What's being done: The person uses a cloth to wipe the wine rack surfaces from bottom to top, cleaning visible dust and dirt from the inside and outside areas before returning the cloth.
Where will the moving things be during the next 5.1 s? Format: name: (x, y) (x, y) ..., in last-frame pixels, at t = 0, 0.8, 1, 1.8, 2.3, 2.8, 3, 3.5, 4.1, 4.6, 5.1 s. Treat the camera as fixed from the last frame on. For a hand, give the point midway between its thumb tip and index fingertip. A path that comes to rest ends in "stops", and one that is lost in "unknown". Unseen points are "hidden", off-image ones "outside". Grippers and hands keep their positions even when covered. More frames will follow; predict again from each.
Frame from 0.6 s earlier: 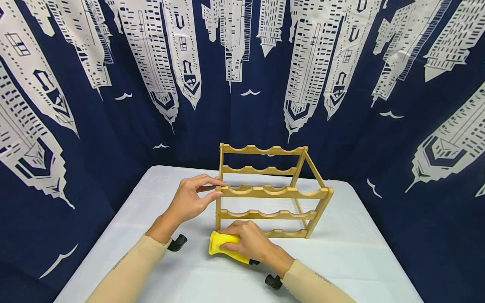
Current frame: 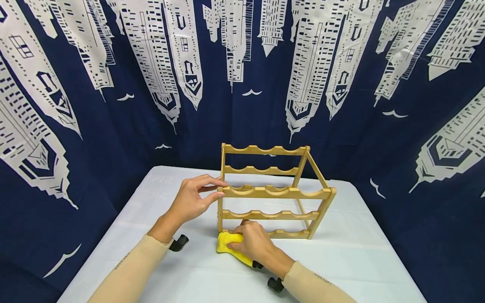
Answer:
yellow and black cloth: (233, 246) (266, 245) (276, 244) (299, 244) (308, 243) (302, 241) (292, 240) (255, 222) (235, 216) (230, 220) (241, 222)
right hand: (236, 240) (269, 240) (278, 238) (302, 238) (312, 237) (303, 234) (293, 234) (259, 215) (239, 207) (232, 212) (244, 216)

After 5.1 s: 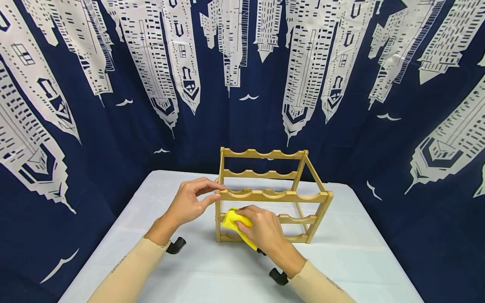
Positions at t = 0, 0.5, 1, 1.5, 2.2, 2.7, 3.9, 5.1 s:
yellow and black cloth: (238, 225) (250, 221) (259, 221) (271, 225) (286, 221) (300, 223) (282, 226) (230, 221)
right hand: (241, 218) (253, 213) (262, 212) (274, 217) (292, 211) (306, 213) (286, 220) (235, 223)

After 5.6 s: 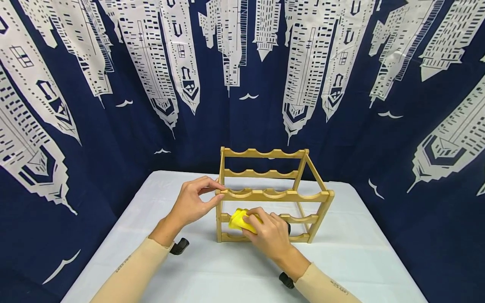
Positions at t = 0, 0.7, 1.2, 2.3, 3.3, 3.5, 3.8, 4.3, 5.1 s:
yellow and black cloth: (242, 221) (261, 223) (276, 225) (315, 224) (263, 208) (252, 205) (240, 199) (232, 199) (257, 197)
right hand: (249, 223) (264, 221) (280, 222) (323, 222) (270, 205) (256, 201) (242, 195) (233, 194) (258, 192)

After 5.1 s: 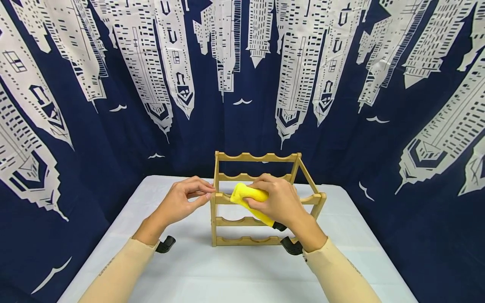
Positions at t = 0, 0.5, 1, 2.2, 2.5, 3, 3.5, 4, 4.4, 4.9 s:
yellow and black cloth: (251, 199) (272, 203) (283, 200) (320, 198) (307, 199) (259, 205) (226, 202) (264, 202) (316, 203) (332, 214)
right hand: (253, 195) (273, 199) (284, 195) (324, 193) (310, 193) (262, 200) (232, 201) (269, 200) (320, 197) (337, 204)

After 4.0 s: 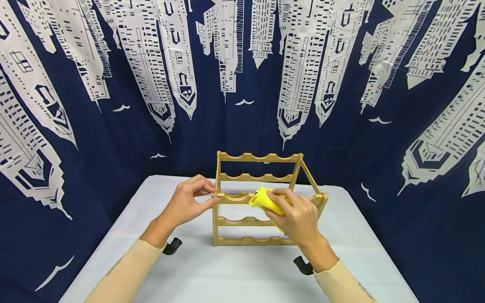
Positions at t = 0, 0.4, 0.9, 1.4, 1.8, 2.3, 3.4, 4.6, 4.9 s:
yellow and black cloth: (266, 202) (318, 203) (334, 214) (329, 222) (321, 226) (314, 228) (270, 228) (259, 252) (261, 227)
wooden wine rack: (264, 199) (262, 198) (257, 199) (247, 198) (246, 199) (242, 197) (235, 191) stops
left hand: (223, 197) (222, 197) (212, 194) (200, 184) (286, 203) (288, 207) (259, 208) stops
right hand: (271, 200) (321, 197) (338, 204) (332, 214) (323, 216) (315, 219) (270, 220) (261, 246) (265, 224)

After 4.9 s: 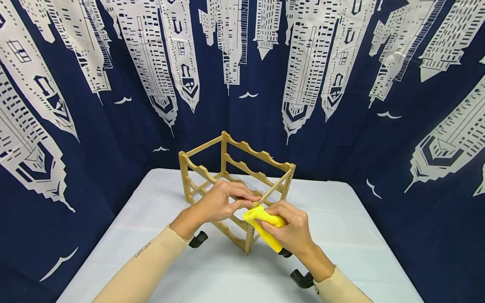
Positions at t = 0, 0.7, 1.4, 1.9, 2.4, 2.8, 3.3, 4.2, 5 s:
yellow and black cloth: (264, 224) (282, 226) (287, 228) (286, 228) (278, 231) (261, 230) (240, 236) (269, 242) (239, 243)
wooden wine rack: (236, 187) (236, 186) (242, 187) (252, 187) (259, 188) stops
left hand: (261, 203) (267, 206) (263, 209) (254, 208) (246, 206) (242, 201) (242, 202) (238, 201) (235, 202)
right hand: (268, 221) (282, 220) (287, 223) (286, 223) (277, 227) (261, 226) (240, 232) (276, 244) (242, 241)

